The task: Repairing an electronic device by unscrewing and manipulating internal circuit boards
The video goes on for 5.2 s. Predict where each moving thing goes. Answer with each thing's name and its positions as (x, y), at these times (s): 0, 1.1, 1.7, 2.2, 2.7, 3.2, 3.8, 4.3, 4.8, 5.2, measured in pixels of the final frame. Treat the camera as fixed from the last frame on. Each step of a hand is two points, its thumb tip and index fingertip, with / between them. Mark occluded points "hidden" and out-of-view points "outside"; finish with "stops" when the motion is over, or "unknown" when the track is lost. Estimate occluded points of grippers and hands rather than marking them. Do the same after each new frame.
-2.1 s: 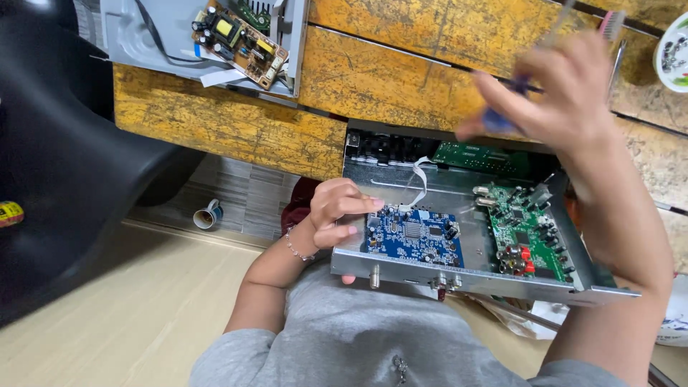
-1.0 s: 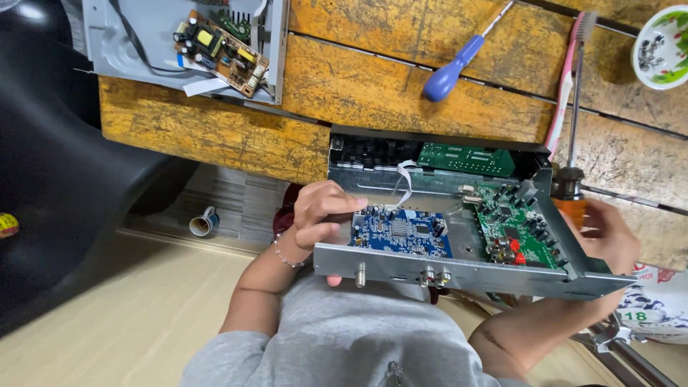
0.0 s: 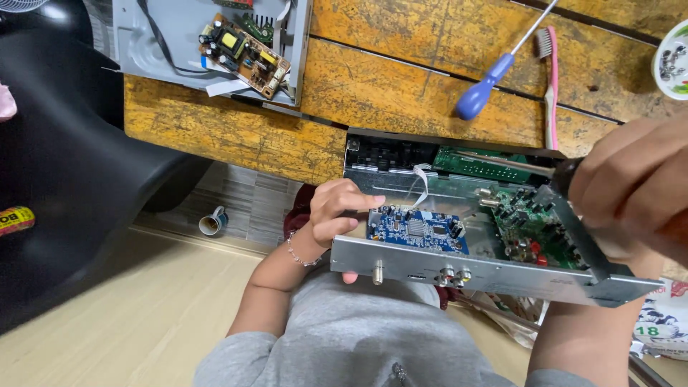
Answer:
orange-handled screwdriver: (564, 176) (540, 253) (537, 246) (561, 234) (559, 235) (559, 246) (558, 221) (577, 175) (586, 151) (591, 139)
left hand: (349, 284)/(349, 224) (347, 281)/(348, 221) (345, 282)/(347, 221) (344, 282)/(347, 220) (343, 284)/(346, 223) (345, 281)/(347, 222) (342, 285)/(344, 226) (364, 231)/(362, 232) (341, 284)/(347, 223) (336, 286)/(340, 228)
right hand: (657, 223)/(645, 232) (666, 345)/(568, 314) (678, 328)/(569, 315) (636, 309)/(623, 288) (651, 295)/(583, 321) (583, 334)/(582, 325) (670, 365)/(625, 304) unknown

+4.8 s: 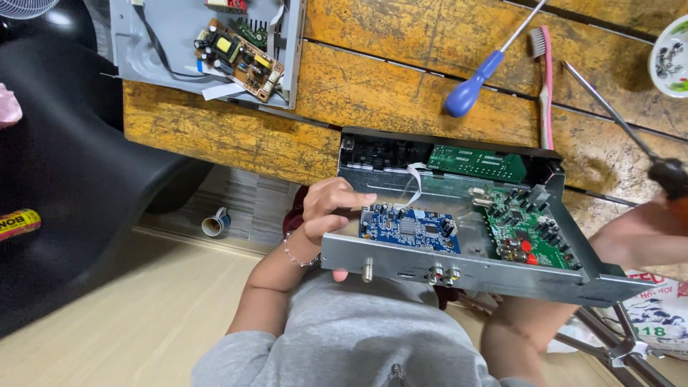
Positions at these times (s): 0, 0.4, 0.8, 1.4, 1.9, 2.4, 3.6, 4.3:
orange-handled screwdriver: (586, 147) (592, 135) stops
open metal device chassis with circuit boards: (463, 218) (456, 223) (463, 223) (456, 227) (454, 228) (463, 217) (469, 207) (474, 207)
left hand: (338, 282)/(343, 221) (333, 283)/(337, 226) (339, 274)/(341, 218) (331, 265)/(329, 208) (332, 258)/(332, 202) (334, 252)/(336, 199) (347, 251)/(353, 200) (339, 259)/(339, 200)

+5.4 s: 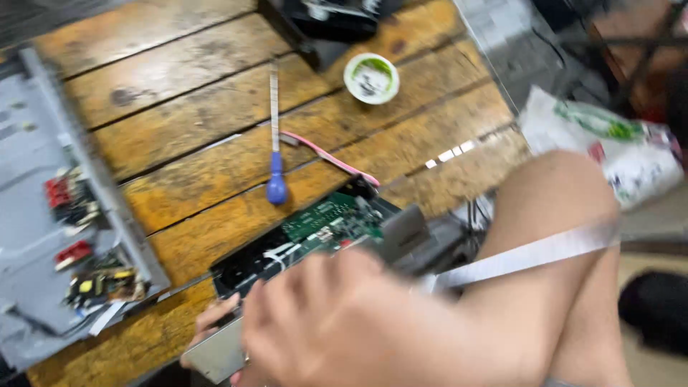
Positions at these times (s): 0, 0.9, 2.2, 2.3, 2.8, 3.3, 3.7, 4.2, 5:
orange-handled screwdriver: (451, 279) (390, 149) (262, 249) (262, 250) (258, 271) (250, 268) (245, 266) (259, 267) (261, 263)
open metal device chassis with circuit boards: (312, 258) (317, 272) (307, 268) (305, 267) (306, 266) (303, 266) stops
left hand: outside/(231, 362) outside/(234, 332) (249, 386)/(230, 341) (248, 385)/(228, 337) (253, 383)/(232, 339) outside/(232, 337) stops
right hand: (287, 288)/(273, 285) (460, 167)/(458, 143) (314, 289)/(323, 257) (315, 291)/(325, 260) (280, 276)/(322, 291) (288, 304)/(322, 308) (286, 302)/(318, 302) (294, 298)/(321, 306) (301, 300)/(323, 308)

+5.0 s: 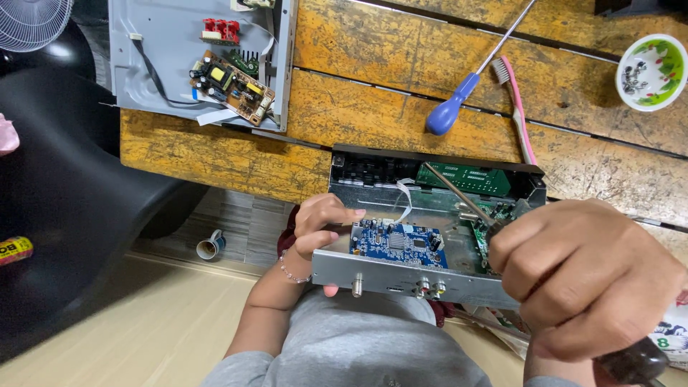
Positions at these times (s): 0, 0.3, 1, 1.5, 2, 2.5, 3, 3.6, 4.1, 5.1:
orange-handled screwdriver: (532, 260) (535, 261) (517, 270) (521, 250) (532, 249) (529, 265) (519, 254) (509, 277) (519, 266) (517, 241)
left hand: (329, 296)/(334, 236) (327, 297)/(333, 235) (327, 296)/(333, 235) (329, 294)/(331, 237) (327, 296)/(334, 236) (328, 295)/(335, 234) (327, 296)/(330, 238) (328, 298)/(333, 237) (339, 245)/(333, 240) (326, 297)/(333, 237)
right hand: (580, 359)/(544, 352) (576, 357)/(547, 353) (657, 381)/(524, 358) (589, 383)/(574, 299) outside/(612, 279) outside/(541, 328) (678, 372)/(523, 329) outside/(502, 349) outside/(536, 302) (668, 301)/(528, 272)

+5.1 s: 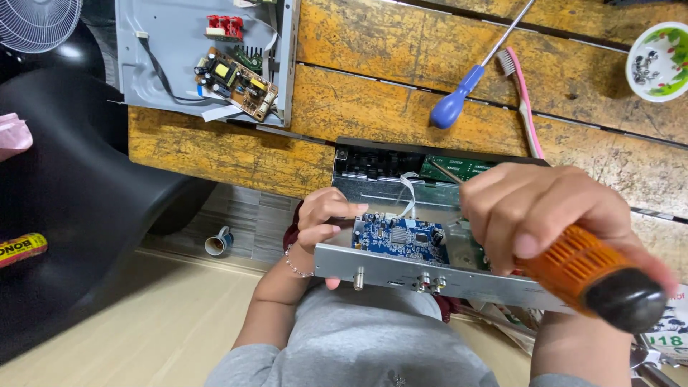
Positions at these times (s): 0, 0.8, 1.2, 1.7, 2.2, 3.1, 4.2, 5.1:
orange-handled screwdriver: (516, 226) (587, 209) (537, 248) (543, 235) (534, 232) (496, 254) (501, 211) (457, 187)
open metal device chassis with circuit boards: (451, 226) (455, 224) (451, 222) (451, 219) (450, 218) (445, 219) (451, 209) (448, 213)
left hand: (329, 288)/(335, 229) (336, 268)/(338, 230) (330, 284)/(335, 227) (331, 284)/(335, 226) (339, 253)/(337, 225) (327, 287)/(332, 230) (331, 275)/(336, 217) (329, 280)/(333, 229)
right hand: (667, 282)/(528, 258) (659, 274)/(636, 258) (577, 334)/(563, 300) (599, 323)/(567, 290) (591, 327)/(557, 292) (549, 335)/(528, 316) (520, 293)/(519, 246) (528, 190)/(464, 233)

